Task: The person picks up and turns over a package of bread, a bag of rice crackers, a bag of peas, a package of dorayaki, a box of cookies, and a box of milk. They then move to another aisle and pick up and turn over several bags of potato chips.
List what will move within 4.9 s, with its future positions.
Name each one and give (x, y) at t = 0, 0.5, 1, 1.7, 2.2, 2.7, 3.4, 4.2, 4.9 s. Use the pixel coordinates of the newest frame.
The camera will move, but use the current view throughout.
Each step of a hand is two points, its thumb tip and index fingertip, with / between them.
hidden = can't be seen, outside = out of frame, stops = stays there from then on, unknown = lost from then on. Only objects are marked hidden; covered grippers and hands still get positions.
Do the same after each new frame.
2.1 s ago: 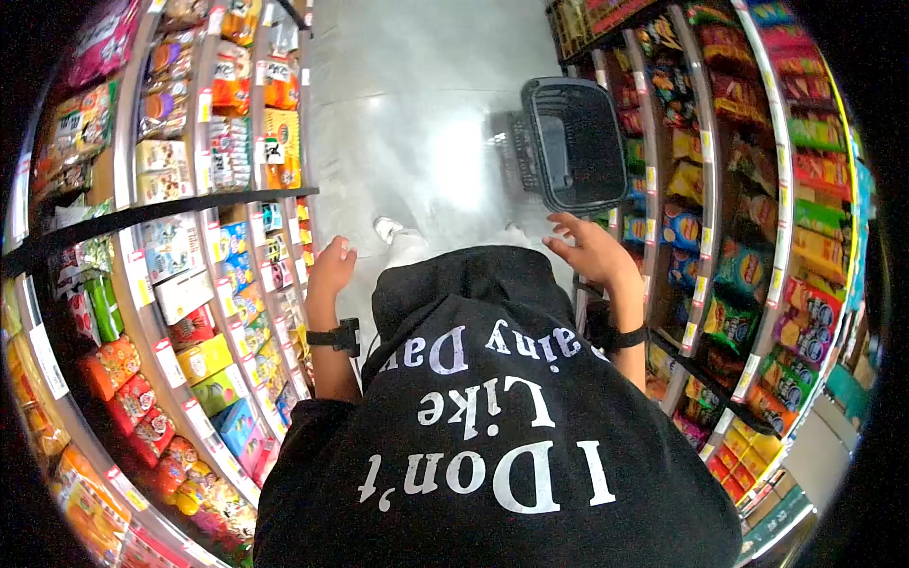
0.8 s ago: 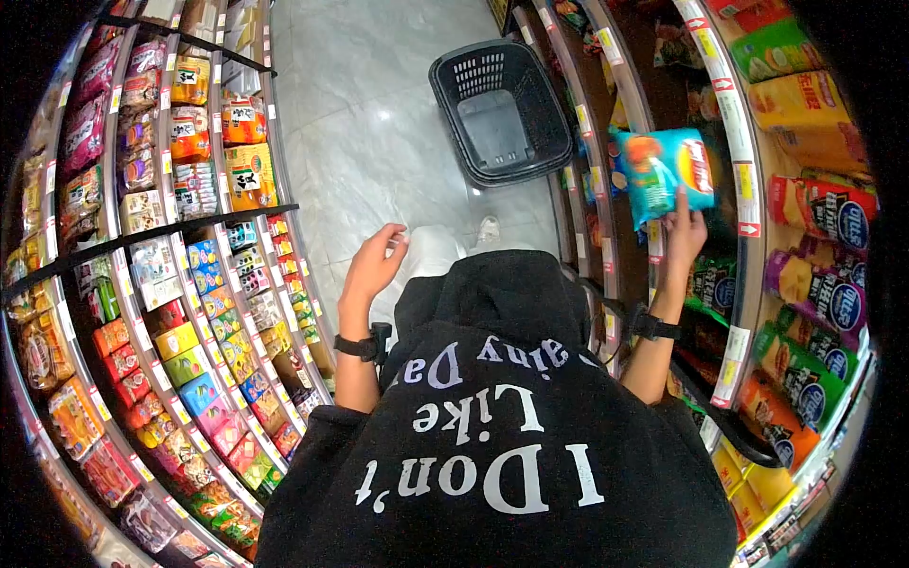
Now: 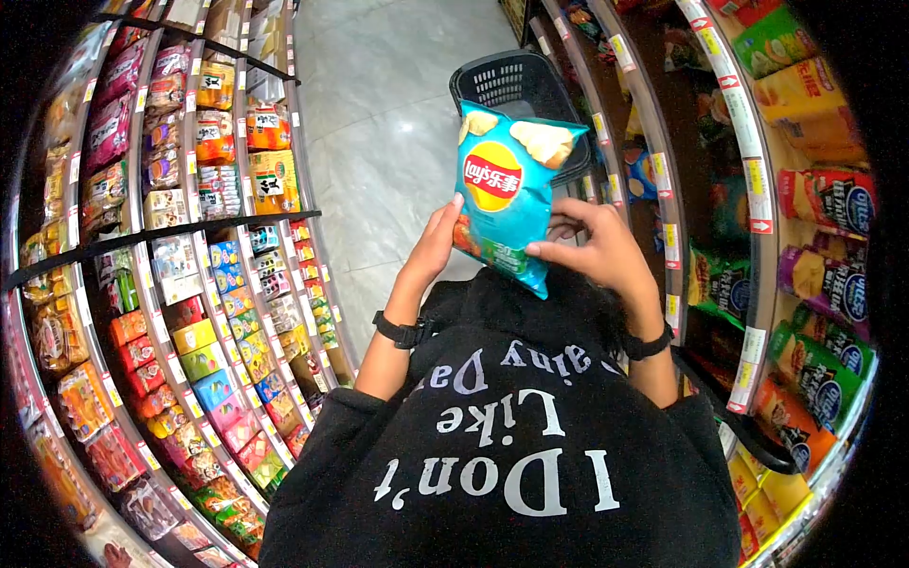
teal Lay's chip bag: (508, 192) (434, 193) (399, 183) (494, 184) (598, 210) (717, 199) stops
green Copico chip bag: (720, 287) (720, 287) (720, 287) (720, 287) (720, 287) (720, 287) (720, 287) (716, 288) (648, 223)
left hand: (458, 191)/(483, 201) (414, 203)/(440, 201) (407, 206)/(412, 236) (437, 192)/(462, 207) (523, 243)/(516, 203) (515, 249)/(505, 218) (519, 250)/(511, 226) (528, 253)/(518, 229) (531, 251)/(525, 222)
right hand: (535, 245)/(544, 215) (576, 242)/(573, 220) (583, 246)/(581, 226) (578, 256)/(576, 219) (610, 229)/(618, 211) (719, 213)/(719, 218) (699, 265)/(695, 271) (706, 291)/(688, 311) (625, 251)/(674, 226)

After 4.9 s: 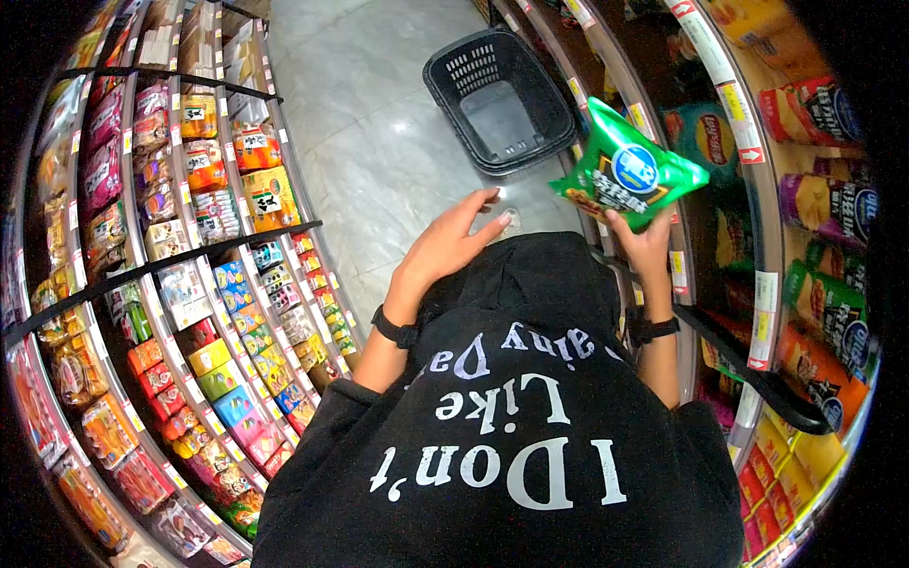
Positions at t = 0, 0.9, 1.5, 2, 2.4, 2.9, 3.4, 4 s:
green Copico chip bag: (628, 173) (371, 213) (311, 229) (311, 230) (326, 222) (408, 213) (446, 184) (465, 185)
left hand: (504, 220)/(496, 192) (365, 188)/(426, 159) (337, 210)/(387, 190) (331, 212)/(397, 195) (331, 212)/(408, 180) (354, 175)/(413, 155) (388, 180)/(436, 166) (411, 189)/(440, 171)
right hand: (608, 207)/(657, 172) (517, 230)/(512, 192) (522, 212)/(519, 188) (523, 208)/(522, 187) (521, 209)/(522, 185) (523, 208)/(525, 186) (520, 243)/(518, 177) (523, 260)/(521, 178)

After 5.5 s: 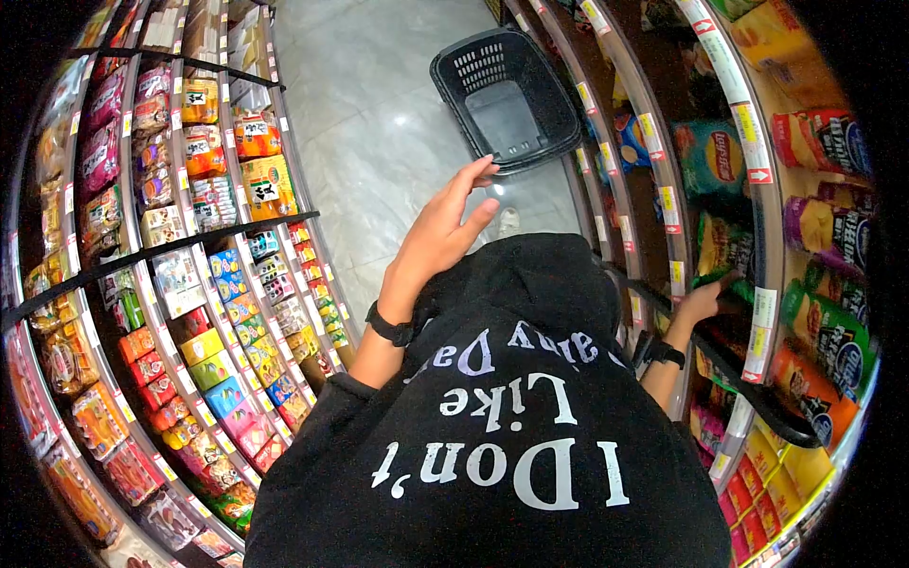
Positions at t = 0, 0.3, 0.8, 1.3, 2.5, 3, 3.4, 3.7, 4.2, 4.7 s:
pale yellow Lay's chip bag: hidden hidden (695, 59) (695, 59) (688, 64) (645, 26) outside outside outside outside
left hand: (495, 200)/(489, 154) (501, 195)/(496, 150) (465, 183)/(464, 152) (383, 149)/(386, 132) (461, 32)/(454, 37) (429, 12)/(429, 12) outside outside outside outside
right hand: (727, 265)/(712, 282) (717, 261)/(694, 277) (713, 271)/(694, 282) (683, 236)/(682, 243) (682, 60)/(680, 48) (650, 23)/(652, 43) outside outside outside outside

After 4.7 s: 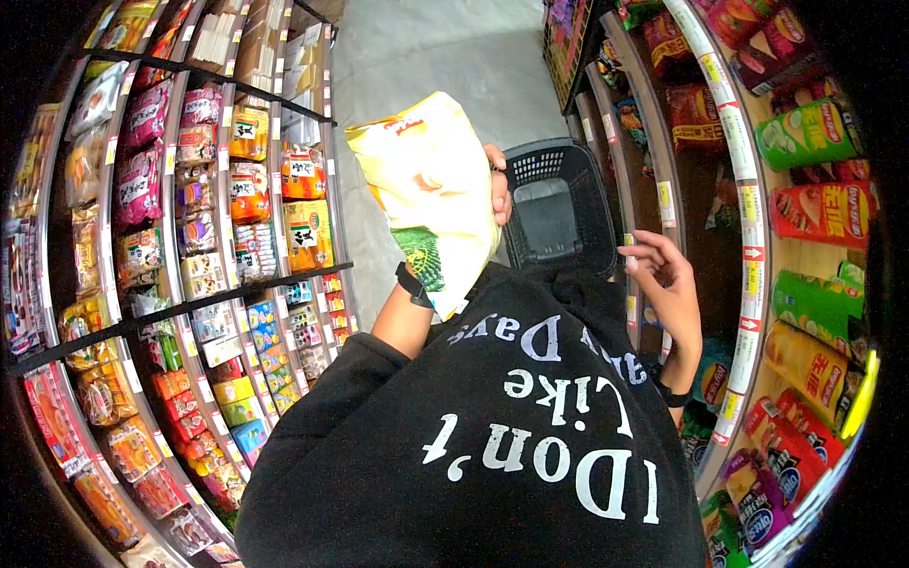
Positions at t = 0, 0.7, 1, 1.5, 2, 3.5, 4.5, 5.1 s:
pale yellow Lay's chip bag: (426, 199) (411, 208) (415, 210) (411, 216) (424, 214) (645, 229) (722, 276) (722, 279)
left hand: (437, 157)/(496, 159) (432, 172)/(475, 181) (423, 167)/(476, 186) (424, 174)/(476, 187) (434, 175)/(485, 187) (579, 200)/(578, 175) (554, 208)/(552, 186) (537, 203)/(533, 185)
right hand: (630, 260)/(633, 231) (623, 259)/(626, 231) (626, 259)/(628, 233) (624, 257)/(627, 232) (624, 258)/(627, 234) (645, 264)/(653, 249) (738, 279)/(733, 268) (705, 240)/(701, 228)

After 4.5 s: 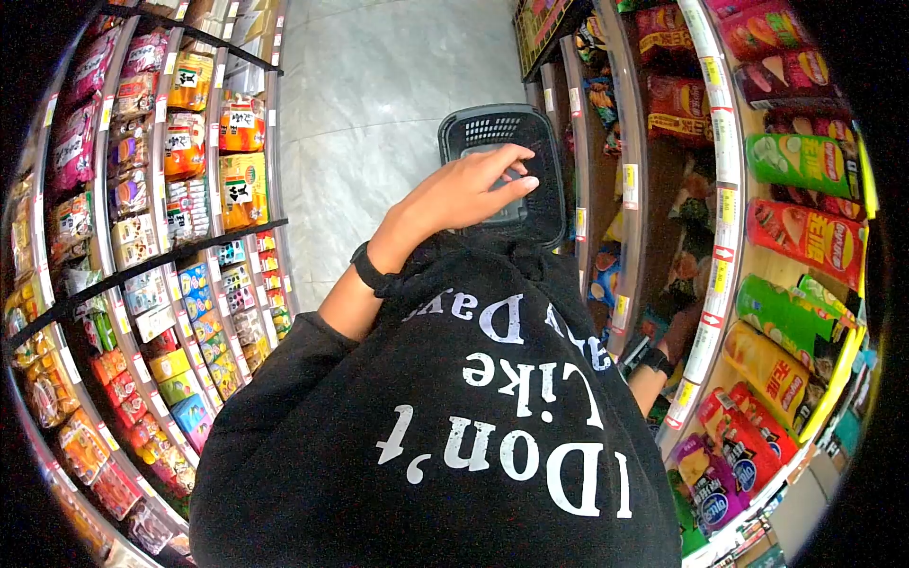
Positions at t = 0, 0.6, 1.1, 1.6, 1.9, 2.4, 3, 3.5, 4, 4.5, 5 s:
pale yellow Lay's chip bag: (695, 196) (695, 196) (690, 201) (660, 213) (612, 186) (547, 158) (396, 126) (402, 133) (436, 142) (555, 157) (570, 181)
left hand: (529, 180)/(526, 155) (511, 173)/(505, 151) (505, 177)/(500, 157) (526, 182)/(521, 165) (541, 179)/(531, 157) (503, 121)/(529, 132) (389, 110)/(481, 135) (377, 127)/(488, 146) (422, 130)/(506, 139) (492, 103)/(511, 127) (533, 155)/(510, 155)
right hand: (698, 271)/(692, 259) (670, 229)/(665, 216) (682, 205)/(680, 196) (655, 233)/(653, 231) (602, 238)/(608, 222) (565, 282)/(575, 213) (570, 263)/(573, 224) (568, 259)/(572, 224) (571, 256)/(575, 222) (595, 238)/(605, 197) (636, 217)/(628, 196)

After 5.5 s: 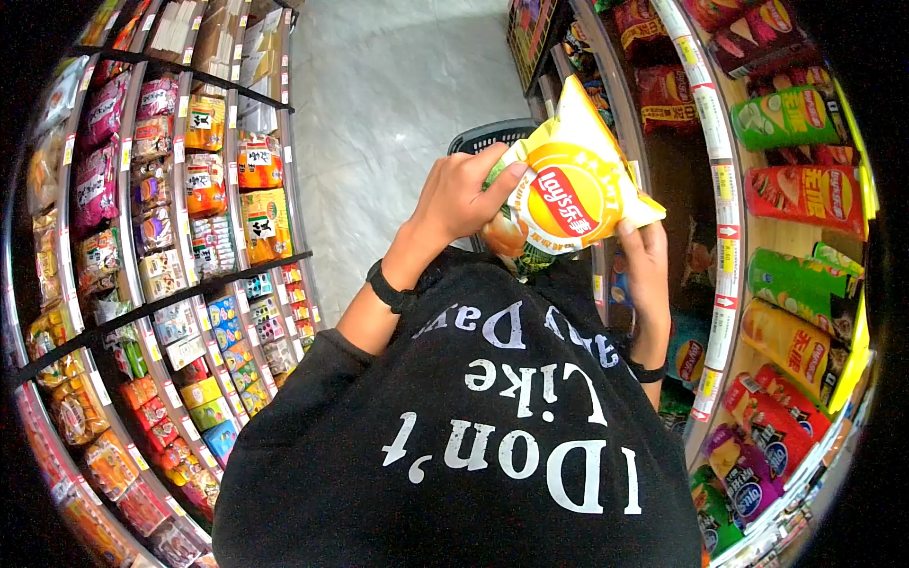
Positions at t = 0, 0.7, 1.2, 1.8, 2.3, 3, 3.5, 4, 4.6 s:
pale yellow Lay's chip bag: (568, 185) (695, 180) (695, 180) (695, 180) (695, 180) (695, 180) (695, 180) (695, 180) hidden
red Lay's chip bag: (666, 99) (666, 99) (666, 99) (666, 99) (666, 99) (665, 115) (474, 94) (445, 103) (489, 84)
left hand: (524, 162)/(506, 162) (491, 190)/(485, 172) (425, 177)/(423, 170) (375, 146)/(376, 147) (425, 172)/(417, 168) (443, 130)/(439, 127) (447, 94)/(457, 110) (416, 78)/(452, 84) (456, 39)/(491, 47)
right hand: (610, 211)/(613, 188) (708, 232)/(701, 220) (715, 184)/(695, 171) (657, 140)/(680, 155) (655, 102)/(652, 116) (662, 133)/(659, 154) (480, 123)/(488, 120) (477, 125)/(481, 117) (556, 107)/(556, 96)

